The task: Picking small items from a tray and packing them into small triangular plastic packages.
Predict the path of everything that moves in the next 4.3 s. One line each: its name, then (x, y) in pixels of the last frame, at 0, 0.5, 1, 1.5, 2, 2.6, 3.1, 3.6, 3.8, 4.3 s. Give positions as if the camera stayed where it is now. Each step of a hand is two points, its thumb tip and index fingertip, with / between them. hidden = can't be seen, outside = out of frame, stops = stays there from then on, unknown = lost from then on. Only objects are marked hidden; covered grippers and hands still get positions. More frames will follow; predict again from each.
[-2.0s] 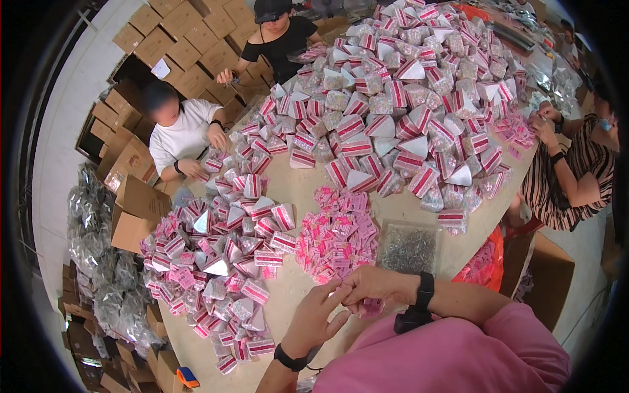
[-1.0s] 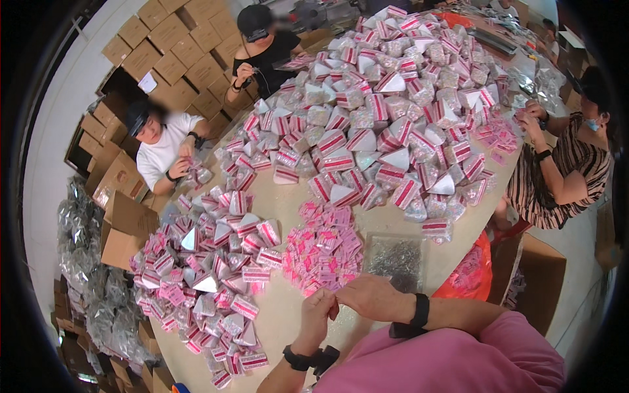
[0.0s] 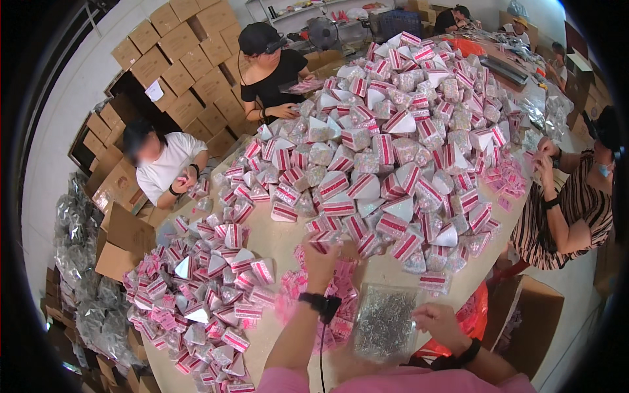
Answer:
triangular glitter pouch with pink stripe: (327, 239) (303, 331) (276, 358) (279, 366) (282, 369) (292, 364) (294, 351) hidden hidden hidden
left hand: (334, 245)/(324, 236) (296, 342)/(295, 315) (286, 369)/(262, 341) (299, 375)/(262, 349) (310, 375)/(263, 355) (320, 366)/(275, 355) (306, 360)/(277, 342) (236, 360)/(221, 354) (254, 356)/(239, 348) (286, 360)/(276, 348)
right hand: (416, 319)/(413, 318) (350, 353)/(344, 343) (320, 375)/(311, 369) (325, 377)/(319, 371) (333, 376)/(327, 369) (337, 367)/(333, 363) (313, 354)/(317, 348) (376, 327)/(375, 321) stops

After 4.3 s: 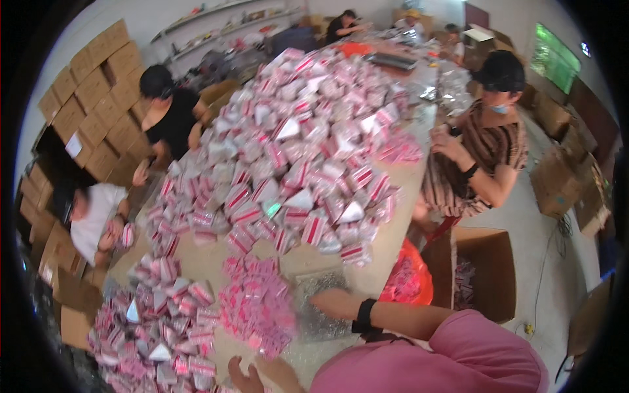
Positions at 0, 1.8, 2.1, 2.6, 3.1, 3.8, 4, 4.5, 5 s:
pink hang tag: hidden hidden hidden (260, 331) (262, 351) (274, 338) (273, 336) (263, 341) (284, 349)
left hand: (253, 366)/(238, 358) (236, 330)/(231, 325) (239, 335)/(235, 330) (247, 332)/(246, 330) (212, 350)/(213, 349) (237, 342)/(239, 341) (240, 342)/(241, 340) (256, 341)/(244, 339) (257, 341)/(256, 343)
right hand: (324, 309)/(319, 306) (316, 313)/(316, 312) (310, 313)/(308, 313) (274, 335)/(273, 333) (275, 349)/(275, 346) (260, 324)/(259, 323) (260, 324)/(259, 322) (259, 325)/(256, 324) (259, 337)/(260, 340)

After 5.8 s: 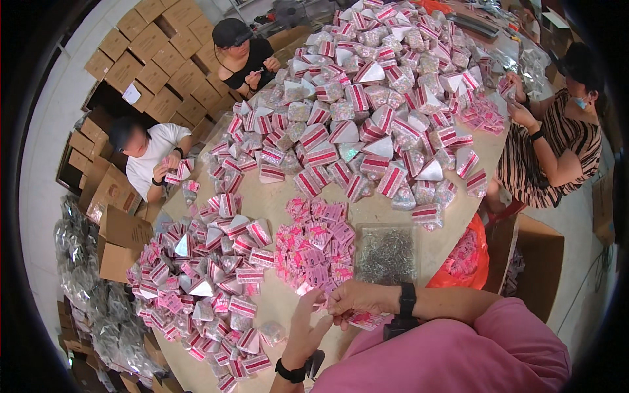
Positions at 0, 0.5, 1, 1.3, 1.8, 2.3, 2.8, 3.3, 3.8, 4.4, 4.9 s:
triangular glitter pouch with pink stripe: (427, 216) (427, 216) (427, 216) (427, 216) (418, 219) (406, 224) (389, 230) (339, 251) (326, 252) stops
left hand: (330, 316)/(325, 296) (329, 321)/(324, 318) (331, 304)/(332, 312) (348, 292)/(349, 299) (435, 242)/(440, 222) (427, 225)/(427, 198) (386, 243)/(378, 224) (344, 269)/(321, 247) (335, 271)/(306, 252) (342, 268)/(311, 249) (347, 269)/(307, 253)
right hand: (328, 310)/(330, 316) (334, 314)/(337, 318) (338, 310)/(340, 301) (362, 299)/(360, 293) (462, 264)/(457, 259) (467, 269)/(465, 263) (441, 254)/(437, 246) (368, 272)/(363, 261) (358, 273)/(352, 265) (362, 270)/(356, 260) (361, 265)/(359, 258)

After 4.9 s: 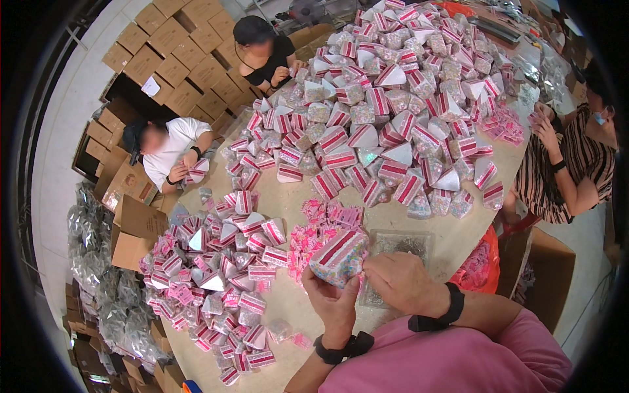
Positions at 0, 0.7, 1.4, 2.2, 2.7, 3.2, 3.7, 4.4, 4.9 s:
pink hang tag: hidden hidden hidden hidden hidden (338, 295) (359, 301) (371, 299) (373, 302)
left hand: (357, 277)/(319, 259) (349, 282)/(317, 267) (299, 309)/(289, 301) (355, 278)/(346, 273) (331, 280)/(330, 274) (339, 290)/(337, 279) (358, 295)/(356, 281) (366, 297)/(367, 283) (367, 298)/(367, 290)
right hand: (371, 275)/(369, 268) (352, 276)/(353, 273) (405, 279)/(403, 276) (399, 283)/(395, 280) (394, 281)/(392, 276) (394, 267)/(394, 269) (389, 269)/(389, 271) (377, 272)/(372, 274) (373, 276)/(367, 278)

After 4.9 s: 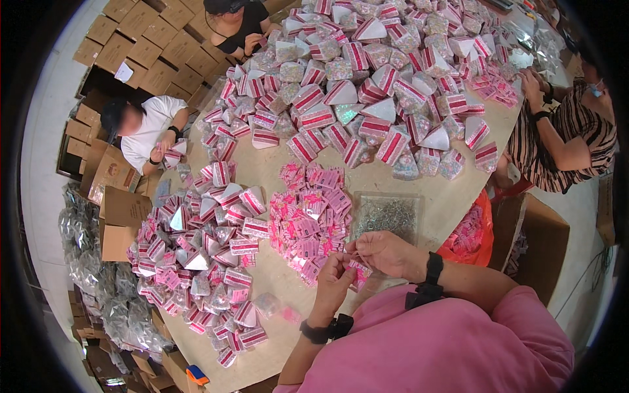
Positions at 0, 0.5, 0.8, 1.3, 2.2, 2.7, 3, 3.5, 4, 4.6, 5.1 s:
triangular glitter pouch with pink stripe: (393, 146) (393, 146) (393, 146) (393, 146) (393, 146) (393, 146) (395, 144) (351, 202) (334, 234) (333, 240) (332, 242)
pink hang tag: (360, 272) (358, 265) (370, 270) (390, 279) (408, 241) hidden hidden hidden hidden hidden hidden
left hand: (353, 268)/(353, 259) (346, 258)/(343, 258) (347, 258)/(344, 262) (352, 276)/(351, 262) (352, 248)/(354, 254) (391, 168)/(369, 152) (399, 163)/(379, 152) (350, 220)/(353, 206) (347, 255)/(329, 232) (350, 260)/(322, 239) (352, 261)/(320, 240)
right hand: (357, 244)/(352, 247) (354, 247)/(351, 250) (351, 254)/(352, 261) (355, 272)/(361, 278) (370, 259)/(367, 252) (424, 236)/(426, 234) (438, 231)/(438, 232) (404, 221)/(401, 219) (370, 252)/(365, 244) (373, 255)/(370, 250) (374, 258)/(372, 252)

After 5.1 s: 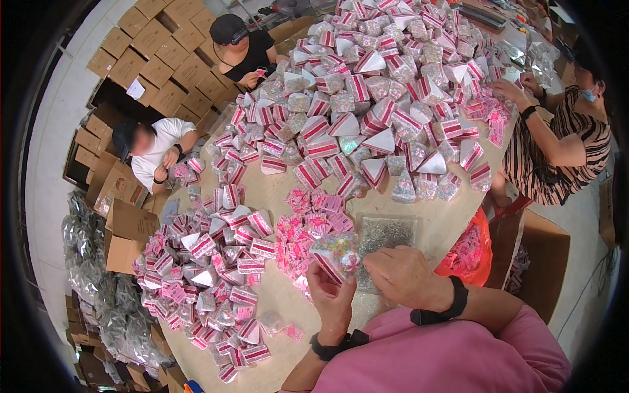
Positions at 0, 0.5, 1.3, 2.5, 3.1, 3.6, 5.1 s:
triangular glitter pouch with pink stripe: (335, 255) (336, 258) (327, 259) (325, 260) (320, 258) (316, 263) (311, 264)
left hand: (354, 276)/(325, 257) (356, 278)/(321, 261) (339, 271)/(320, 255) (329, 271)/(326, 256) (330, 270)/(317, 256) (333, 273)/(312, 259) (334, 276)/(307, 262)
right hand: (374, 271)/(372, 265) (376, 271)/(375, 267) (359, 273)/(359, 268) (351, 276)/(354, 271) (350, 270)/(351, 267) (349, 272)/(353, 270) (340, 270)/(344, 264)

